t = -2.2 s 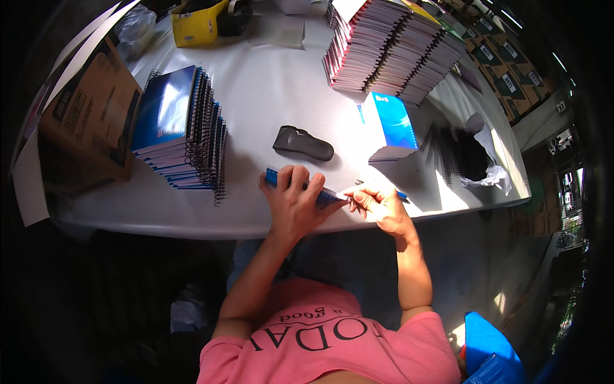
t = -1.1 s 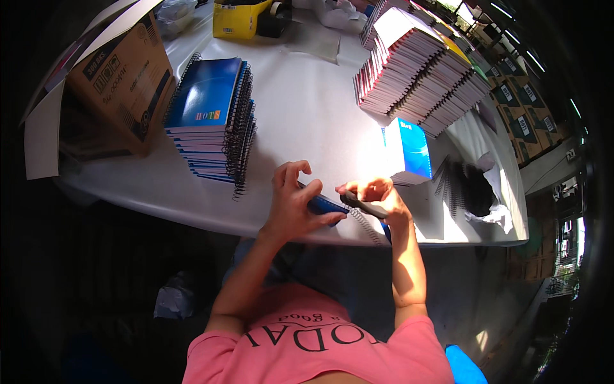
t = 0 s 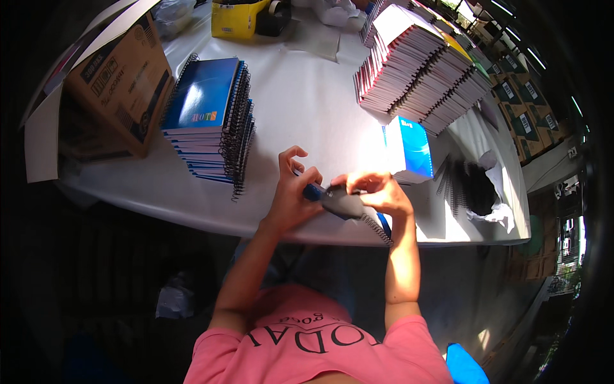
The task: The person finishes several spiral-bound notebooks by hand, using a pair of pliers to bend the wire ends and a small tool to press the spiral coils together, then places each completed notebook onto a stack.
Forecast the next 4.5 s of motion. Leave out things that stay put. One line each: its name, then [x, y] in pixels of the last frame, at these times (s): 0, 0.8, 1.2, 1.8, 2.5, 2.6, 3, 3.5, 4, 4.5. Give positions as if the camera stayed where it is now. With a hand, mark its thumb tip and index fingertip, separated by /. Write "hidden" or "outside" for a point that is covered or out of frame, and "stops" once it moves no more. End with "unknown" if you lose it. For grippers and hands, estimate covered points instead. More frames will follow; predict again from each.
black rubber coil tool: [342, 203] [337, 183] [319, 169] stops
blue-handled pliers: [384, 223] [384, 223] [385, 214] [352, 217] [377, 210] [386, 209] [402, 212] stops
blue notebook: [313, 192] [328, 204] [324, 198] [316, 187] [321, 179] [326, 175] [307, 138] [224, 69] [206, 89] [206, 89]
black spiral coil: [365, 219] [338, 201] [340, 188] [337, 176] [330, 161] [330, 156] [284, 113] [257, 101] [181, 91] hidden
left hand: [338, 209]/[317, 186] [338, 208]/[303, 163] [307, 176]/[295, 158] [319, 194]/[296, 168] [301, 177]/[273, 158] [297, 175]/[283, 160] [234, 178]/[216, 145] [180, 126]/[166, 104] [194, 126]/[189, 107] [232, 219]/[194, 190]
right hand: [363, 199]/[354, 188] [340, 186]/[331, 177] [384, 207]/[393, 189] [345, 226]/[353, 201] [372, 215]/[378, 203] [376, 210]/[389, 197] [345, 122]/[361, 94] [189, 73]/[159, 74] [424, 132]/[444, 114] [419, 173]/[428, 167]

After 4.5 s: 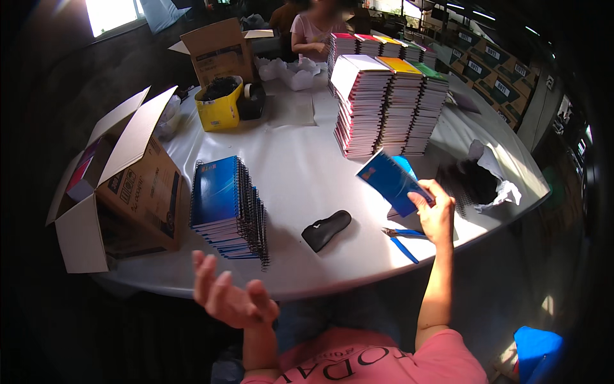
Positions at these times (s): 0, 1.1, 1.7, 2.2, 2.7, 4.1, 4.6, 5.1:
black rubber coil tool: [326, 230] [326, 230] [326, 230] [326, 230] [326, 230] [373, 213] [385, 242] [378, 216]
blue notebook: [393, 182] [325, 260] [326, 258] [328, 255] [328, 253] [321, 255] stops
black spiral coil: hidden hidden [380, 246] [377, 249] [376, 255] [376, 253] [375, 261] [361, 246]
left hand: [263, 281]/[231, 266] [352, 261]/[337, 254] [354, 257]/[337, 251] [356, 257]/[337, 249] [361, 260]/[338, 248] [344, 257]/[325, 253] [342, 261]/[323, 253] [345, 255]/[330, 249]
right hand: [410, 198]/[415, 190] [463, 172]/[461, 154] [372, 249]/[371, 243] [372, 259]/[367, 248] [369, 255]/[362, 239] [373, 228]/[347, 216] [374, 252]/[360, 245] [381, 236]/[377, 219]

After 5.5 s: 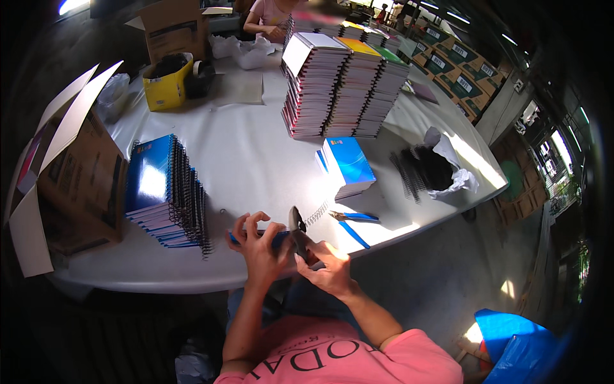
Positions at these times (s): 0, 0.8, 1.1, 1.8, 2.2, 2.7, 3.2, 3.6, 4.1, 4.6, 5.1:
black rubber coil tool: [298, 235] [307, 196] [291, 204] [286, 208] [335, 241] [295, 246] [290, 215] [260, 217] [260, 217] [260, 217] [315, 191]
blue notebook: [269, 238] [272, 243] [264, 243] [272, 248] [270, 249] [269, 248] [273, 244] [273, 239] [272, 238] [276, 244] [276, 249]
black spiral coil: [313, 218] [320, 241] [311, 234] [331, 251] [331, 253] [330, 257] [317, 240] [308, 224] [304, 226] [305, 242] [324, 252]
left hand: [287, 240]/[282, 232] [299, 249]/[282, 242] [294, 243]/[279, 236] [291, 254]/[263, 242] [294, 255]/[264, 245] [293, 255]/[267, 244] [289, 247]/[263, 238] [285, 240]/[272, 230] [283, 238]/[267, 228] [287, 252]/[264, 238] [288, 254]/[258, 240]
right hand: [300, 252]/[304, 235] [319, 208]/[321, 189] [309, 242]/[304, 231] [305, 221]/[299, 200] [314, 242]/[300, 238] [313, 238]/[294, 233] [311, 223]/[300, 210] [288, 235]/[288, 218] [280, 238]/[286, 232] [285, 234]/[284, 223] [326, 210]/[306, 189]

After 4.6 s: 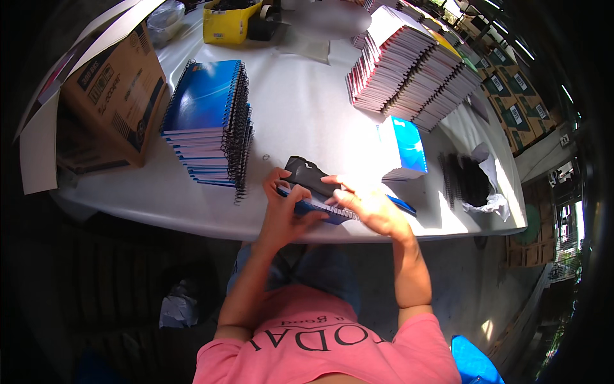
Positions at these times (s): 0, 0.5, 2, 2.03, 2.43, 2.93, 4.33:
black rubber coil tool: [311, 177] [376, 164] [350, 204] [347, 219] [346, 199] [364, 158] [322, 158]
blue-handled pliers: [399, 204] [399, 204] [399, 204] [399, 204] [399, 204] hidden [334, 215]
blue notebook: [317, 206] [315, 212] [325, 213] [313, 207] [328, 212] [326, 199] [333, 194]
black spiral coil: [349, 213] [364, 229] [348, 220] [354, 235] [347, 218] [337, 190] [344, 184]
left hand: [324, 218]/[307, 197] [326, 220]/[300, 196] [329, 218]/[293, 183] [328, 217]/[293, 183] [330, 216]/[297, 183] [316, 197]/[305, 186] [312, 198]/[309, 189]
right hand: [333, 198]/[332, 187] [381, 187]/[366, 159] [352, 209]/[341, 200] [353, 215]/[344, 209] [346, 198]/[339, 188] [366, 176]/[375, 146] [324, 223]/[334, 200]

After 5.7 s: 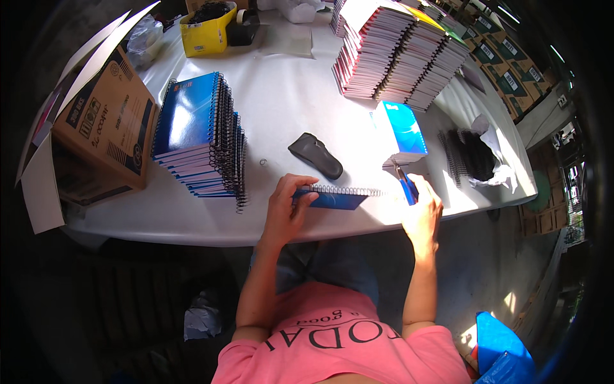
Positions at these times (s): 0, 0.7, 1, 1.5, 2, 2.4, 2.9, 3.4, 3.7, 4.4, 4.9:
black rubber coil tool: [316, 156] [313, 145] [326, 189] [347, 183] [337, 192] [336, 158] stops
blue-handled pliers: [407, 185] [391, 188] [391, 188] [391, 188] [391, 188] [391, 188] [398, 194] [336, 229] [377, 202] [408, 193] [408, 193]
blue notebook: [332, 199] [325, 206] [326, 205] [332, 207] [334, 206] [333, 204] [328, 188] [332, 178] [328, 190] [297, 123] [183, 113]
black spiral coil: [343, 190] [343, 206] [345, 209] [343, 203] [343, 205] [342, 193] [338, 180] [339, 175] [332, 172] [281, 107] [230, 116]
left hand: [317, 196]/[311, 182] [333, 212]/[291, 182] [337, 211]/[294, 183] [336, 211]/[293, 183] [335, 207]/[296, 179] [316, 194]/[301, 179] [320, 195]/[315, 181] [314, 200]/[314, 187] [305, 185]/[288, 164] [219, 200]/[173, 171] [177, 150]/[158, 132]
right hand: [399, 188]/[411, 174] [325, 164]/[323, 143] [333, 193]/[328, 180] [346, 180]/[339, 175] [338, 191]/[333, 184] [375, 169]/[378, 153] [391, 205]/[399, 178] [342, 229]/[329, 212] [378, 216]/[373, 195] [328, 89]/[335, 65] [202, 88]/[221, 47]

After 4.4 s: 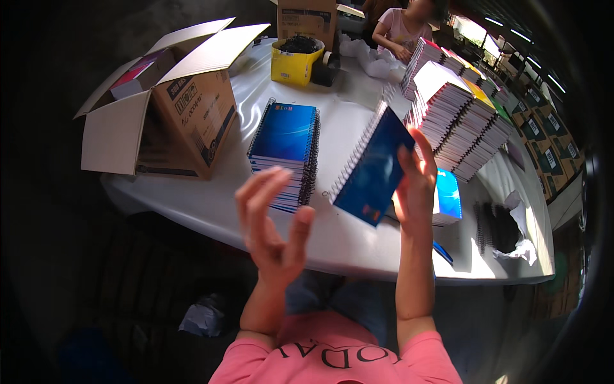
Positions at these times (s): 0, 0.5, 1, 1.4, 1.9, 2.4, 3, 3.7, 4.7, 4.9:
black rubber coil tool: [385, 207] [385, 207] [385, 207] [385, 207] [385, 207] [385, 207] [385, 207] [385, 207] [399, 250] [407, 254]
blue notebook: [374, 167] [284, 131] stops
blue notebook: [447, 193] [447, 193] [454, 196] [384, 239] [382, 244] [359, 244] [361, 239] stops
black spiral coil: [359, 152] [314, 146] hidden hidden hidden hidden hidden hidden hidden hidden
black spiral coil: hidden hidden hidden hidden hidden [494, 198] [398, 251] [402, 258] stops
left hand: [309, 205]/[281, 171] [267, 158]/[250, 137] [359, 208]/[337, 180] [397, 257]/[408, 234] [396, 259]/[385, 241] [379, 255]/[366, 245] [383, 251]/[373, 240] [391, 256]/[376, 237] [376, 254]/[360, 237] [375, 257]/[359, 237]
right hand: [400, 148]/[407, 129] [298, 115]/[319, 86] [453, 206]/[464, 205] [387, 257]/[395, 239] [466, 216]/[478, 210] [490, 193]/[492, 181] [397, 255]/[390, 244] [398, 255]/[392, 236] [407, 253]/[404, 241] [411, 262]/[405, 252]

